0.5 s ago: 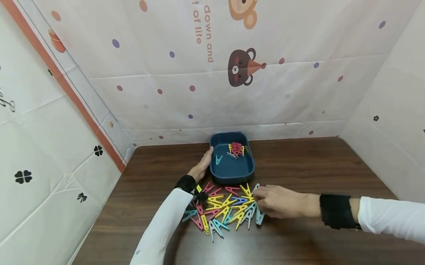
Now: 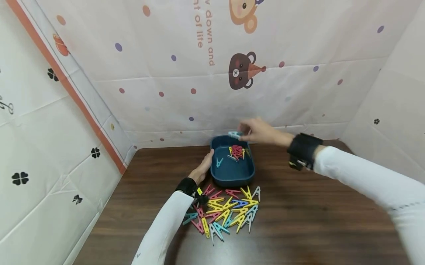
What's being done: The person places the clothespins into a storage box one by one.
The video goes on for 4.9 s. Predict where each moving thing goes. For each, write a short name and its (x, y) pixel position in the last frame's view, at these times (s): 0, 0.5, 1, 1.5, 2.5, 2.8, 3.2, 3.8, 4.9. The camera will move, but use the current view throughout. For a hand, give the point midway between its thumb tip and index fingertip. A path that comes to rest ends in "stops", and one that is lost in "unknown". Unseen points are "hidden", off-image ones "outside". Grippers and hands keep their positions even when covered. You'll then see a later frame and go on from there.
light blue clothespin: (234, 135) (227, 140) (224, 155) stops
pale gray-blue clothespin: (248, 219) (248, 219) (248, 219) (248, 219) (251, 220) (238, 163) hidden hidden (228, 150)
right hand: (240, 138) (235, 142) (235, 151) (251, 196) (252, 222) (245, 169) (239, 130) (234, 152) (244, 224)

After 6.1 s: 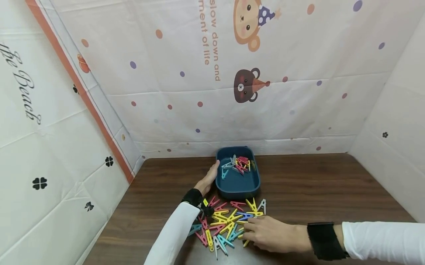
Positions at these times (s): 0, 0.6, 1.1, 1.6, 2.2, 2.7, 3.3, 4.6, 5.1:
yellow clothespin: (245, 239) (251, 236) (242, 152) (247, 137) (243, 155) (244, 169) stops
light blue clothespin: (260, 220) (260, 220) (260, 220) (260, 220) (260, 220) (260, 220) (260, 220) (258, 218) (245, 177)
right hand: (248, 247) (252, 240) (244, 159) (249, 139) (246, 159) (239, 159) (264, 227) (262, 227) (253, 185)

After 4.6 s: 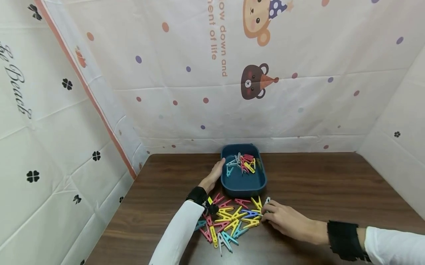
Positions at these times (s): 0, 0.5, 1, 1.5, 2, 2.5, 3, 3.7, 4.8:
light blue clothespin: (263, 218) (252, 176) (243, 135) (243, 147) (243, 157) (246, 159) stops
yellow clothespin: (252, 223) (252, 223) (252, 223) (252, 223) (252, 223) (252, 223) (252, 223) (256, 228) (242, 133)
right hand: (267, 227) (259, 185) (244, 140) (250, 166) (247, 164) (248, 185) (261, 235) (261, 236) (241, 137)

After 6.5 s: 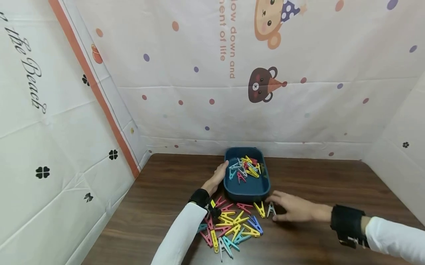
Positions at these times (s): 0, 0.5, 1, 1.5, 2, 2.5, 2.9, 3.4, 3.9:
gray clothespin: (271, 210) (275, 217) (281, 189) (255, 142) hidden hidden hidden hidden hidden
right hand: (271, 211) (274, 220) (282, 189) (256, 144) (243, 162) (246, 160) (264, 191) (270, 223) unknown

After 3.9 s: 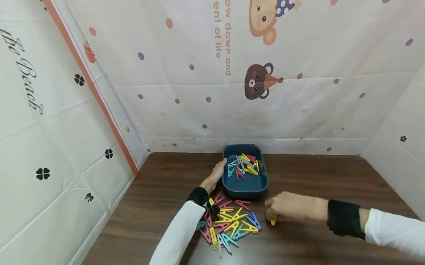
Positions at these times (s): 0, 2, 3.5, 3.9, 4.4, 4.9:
dark blue clothespin: (254, 221) (253, 220) hidden hidden hidden (250, 154)

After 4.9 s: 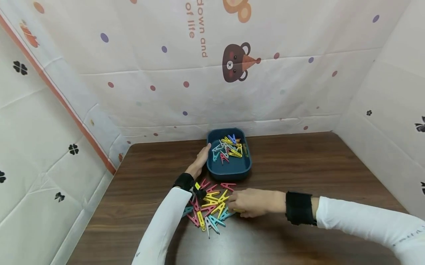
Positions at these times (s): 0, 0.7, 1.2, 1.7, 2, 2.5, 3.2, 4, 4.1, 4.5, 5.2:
yellow clothespin: (233, 210) (241, 209) (215, 111) (227, 134) (234, 145) hidden hidden hidden hidden hidden hidden
turquoise clothespin: (226, 215) (226, 215) (226, 215) (226, 215) (226, 215) (226, 215) (227, 216) (223, 155) (223, 132) hidden hidden
right hand: (236, 216) (242, 213) (217, 116) (234, 137) (234, 136) (235, 157) (238, 229) (230, 164) (228, 141) (230, 124) (227, 139)

